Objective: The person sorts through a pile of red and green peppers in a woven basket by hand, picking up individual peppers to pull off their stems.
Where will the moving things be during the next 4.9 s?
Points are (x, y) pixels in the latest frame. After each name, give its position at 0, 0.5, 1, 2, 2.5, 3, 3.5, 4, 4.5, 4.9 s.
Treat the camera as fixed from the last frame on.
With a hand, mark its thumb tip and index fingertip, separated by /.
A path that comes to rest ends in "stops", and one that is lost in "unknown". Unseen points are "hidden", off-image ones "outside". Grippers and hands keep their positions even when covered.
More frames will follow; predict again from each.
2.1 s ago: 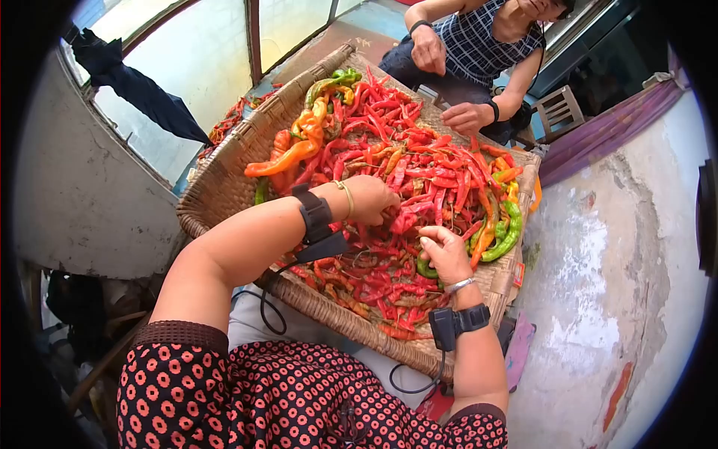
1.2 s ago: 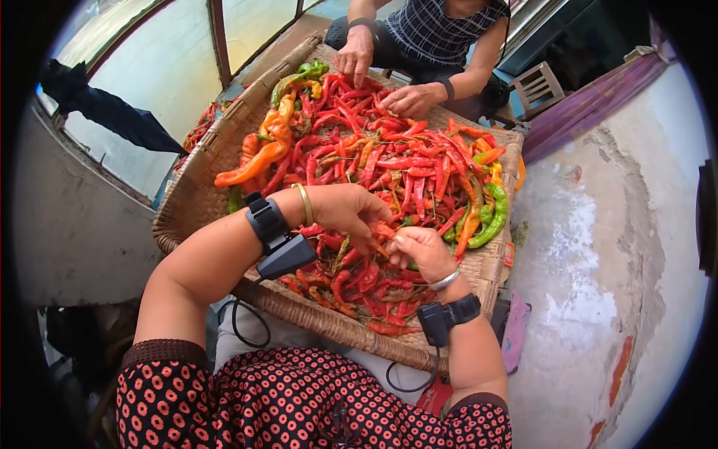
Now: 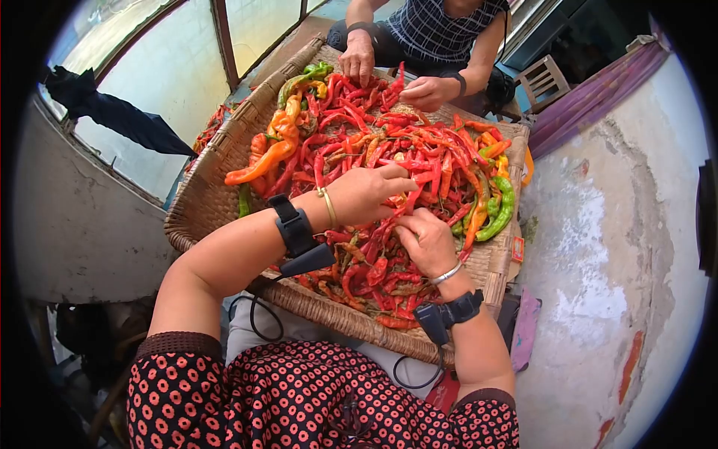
slender red chili pepper: (406, 204) (409, 168) hidden hidden hidden hidden hidden hidden hidden hidden
broad red chili pepper: hidden hidden hidden hidden (401, 206) (374, 194) hidden hidden hidden hidden
red chili pepper: hidden hidden hidden hidden (424, 194) (411, 207) (405, 225) (375, 134) hidden hidden
left hand: (393, 207)/(406, 193) (392, 152)/(392, 161) (404, 195)/(401, 192) (386, 197)/(397, 164) (389, 223)/(386, 213) (383, 173)/(371, 186) (394, 234)/(417, 215) (377, 145)/(380, 149) (375, 204)/(374, 192) (370, 210)/(370, 197)
right hand: (399, 231)/(399, 222) (438, 205)/(442, 191) (405, 221)/(412, 194) (414, 216)/(426, 183) (397, 232)/(393, 214) (408, 227)/(405, 207) (408, 224)/(403, 230) (408, 218)/(402, 213) (391, 244)/(389, 224) (390, 249)/(391, 236)

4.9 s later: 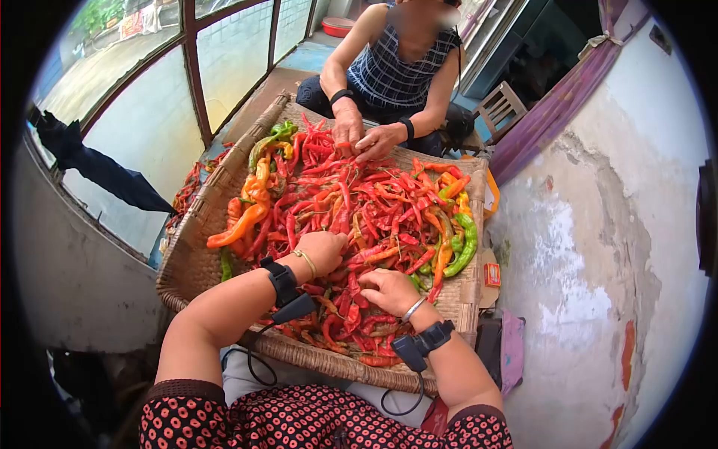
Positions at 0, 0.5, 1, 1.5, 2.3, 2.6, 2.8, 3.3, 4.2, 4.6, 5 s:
red chili pepper: hidden (371, 260) (333, 186) hidden hidden hidden hidden hidden hidden hidden hidden
small red chili pepper: hidden hidden hidden hidden (380, 287) (345, 209) hidden hidden hidden hidden hidden
red chili pepper: hidden hidden hidden hidden hidden hidden hidden (355, 272) (367, 275) (350, 233) hidden
left hand: (341, 258)/(340, 246) (344, 274)/(357, 269) (321, 199)/(321, 179) (337, 285)/(347, 269) (368, 297)/(367, 295) (343, 220)/(345, 225) (338, 252)/(344, 233) (336, 279)/(340, 271) (366, 289)/(363, 285) (353, 229)/(352, 235) (346, 255)/(351, 248)
right hand: (363, 292)/(363, 280) (385, 264)/(371, 259) (373, 276)/(371, 262) (357, 306)/(351, 292) (400, 263)/(388, 260) (395, 258)/(386, 252) (363, 292)/(362, 269) (359, 298)/(354, 284) (377, 274)/(376, 266) (380, 265)/(381, 243) (362, 270)/(362, 248)

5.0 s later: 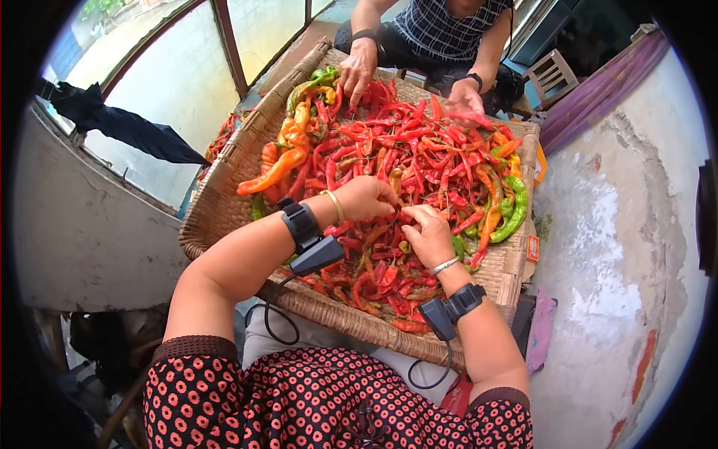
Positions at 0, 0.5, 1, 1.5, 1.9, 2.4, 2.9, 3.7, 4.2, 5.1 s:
short red chili pepper: hidden (411, 223) (413, 187) hidden hidden hidden hidden hidden hidden hidden
left hand: (389, 212)/(394, 205) (402, 233)/(409, 218) (407, 204)/(403, 207) (376, 200)/(375, 193) (368, 233)/(361, 228) (388, 210)/(379, 218) (386, 200)/(393, 188) (403, 216)/(396, 218) (375, 223)/(381, 208) (356, 193)/(349, 197)
right hand: (405, 230)/(406, 206) (421, 227)/(419, 217) (431, 221)/(427, 210) (399, 247)/(398, 227) (387, 242)/(387, 219) (404, 247)/(393, 238) (424, 229)/(428, 216) (417, 220)/(418, 220) (401, 246)/(406, 234) (417, 228)/(412, 222)

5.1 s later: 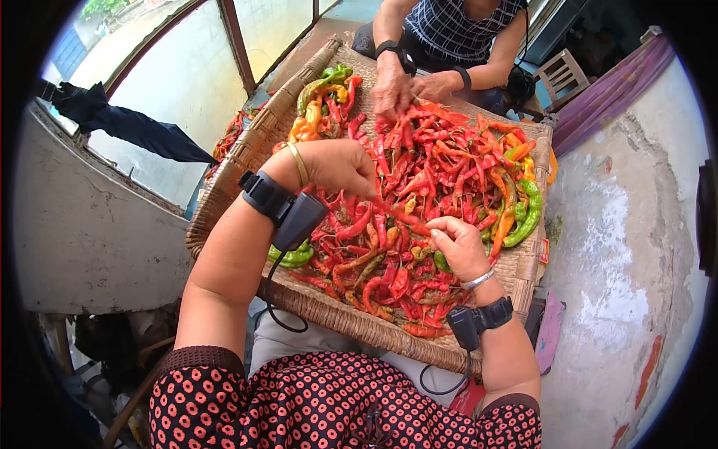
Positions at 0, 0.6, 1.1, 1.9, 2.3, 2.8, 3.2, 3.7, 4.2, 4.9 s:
long red chili pepper: (402, 216) (407, 187) (403, 177) hidden hidden hidden hidden hidden hidden hidden
left hand: (371, 197)/(363, 201) (386, 166)/(375, 181) (388, 164)/(378, 180) (377, 227)/(366, 217) (383, 214)/(384, 196) (379, 204)/(388, 197) (379, 185)/(389, 178) (373, 149)/(385, 140) (365, 225)/(363, 216) (368, 185)/(361, 162)
right hand: (433, 232)/(427, 226) (432, 226)/(439, 206) (427, 230)/(435, 220) (447, 229)/(462, 196) (436, 236)/(441, 203) (406, 280)/(396, 253) (405, 271)/(402, 243) (419, 257)/(418, 238) (422, 258)/(423, 240) (413, 262)/(413, 242)

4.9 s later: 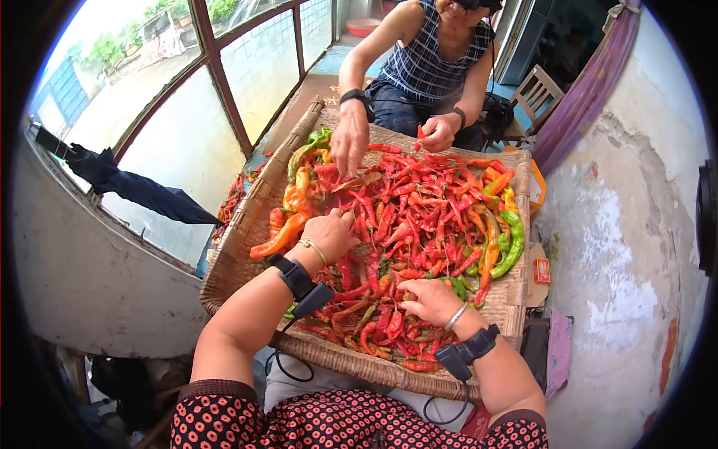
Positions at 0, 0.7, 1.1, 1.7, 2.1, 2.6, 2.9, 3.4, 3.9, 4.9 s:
long curved red chili pepper: hidden hidden hidden hidden (411, 267) (404, 256) (356, 185) hidden hidden hidden
red chili pepper: hidden hidden hidden hidden hidden hidden (429, 256) (409, 268) (398, 236) hidden
left hand: (355, 240)/(347, 220) (381, 250)/(380, 247) (369, 229)/(369, 202) (372, 249)/(372, 241) (389, 277)/(389, 274) (398, 255)/(396, 252) (352, 191)/(355, 190) (400, 269)/(397, 273) (390, 252)/(401, 232) (399, 275)/(398, 274)
right hand: (402, 304)/(400, 286) (407, 295)/(403, 281) (409, 293)/(405, 278) (439, 268)/(445, 244) (424, 269)/(428, 260) (422, 266)/(414, 259) (433, 256)/(426, 253) (418, 268)/(411, 267) (415, 269)/(405, 274) (441, 256)/(433, 251)

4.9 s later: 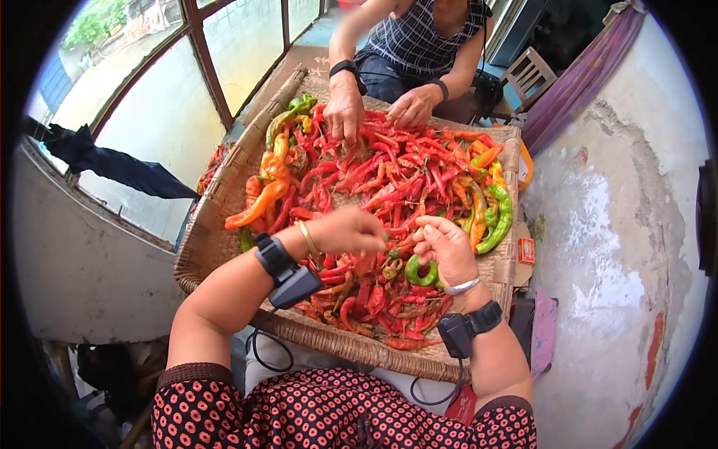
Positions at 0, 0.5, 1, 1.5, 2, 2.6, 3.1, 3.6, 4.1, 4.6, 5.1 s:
wrinkled red chili pepper: hidden hidden hidden hidden (401, 226) (336, 153) hidden hidden hidden hidden hidden
left hand: (381, 246)/(380, 246) (345, 281)/(335, 265) (343, 278)/(343, 265) (366, 230)/(356, 231) (379, 223)/(378, 226) (341, 171)/(347, 165) (361, 252)/(366, 230) (358, 252)/(357, 242) (362, 230)/(360, 226) (368, 241)/(373, 220) (349, 222)/(357, 212)
right hand: (426, 227)/(418, 221) (375, 315)/(363, 299) (378, 321)/(364, 303) (378, 300)/(367, 281) (421, 224)/(413, 216) (423, 224)/(419, 218) (438, 203)/(452, 180) (407, 184)/(424, 154) (370, 227)/(376, 203) (396, 243)/(396, 227) (419, 231)/(414, 212)

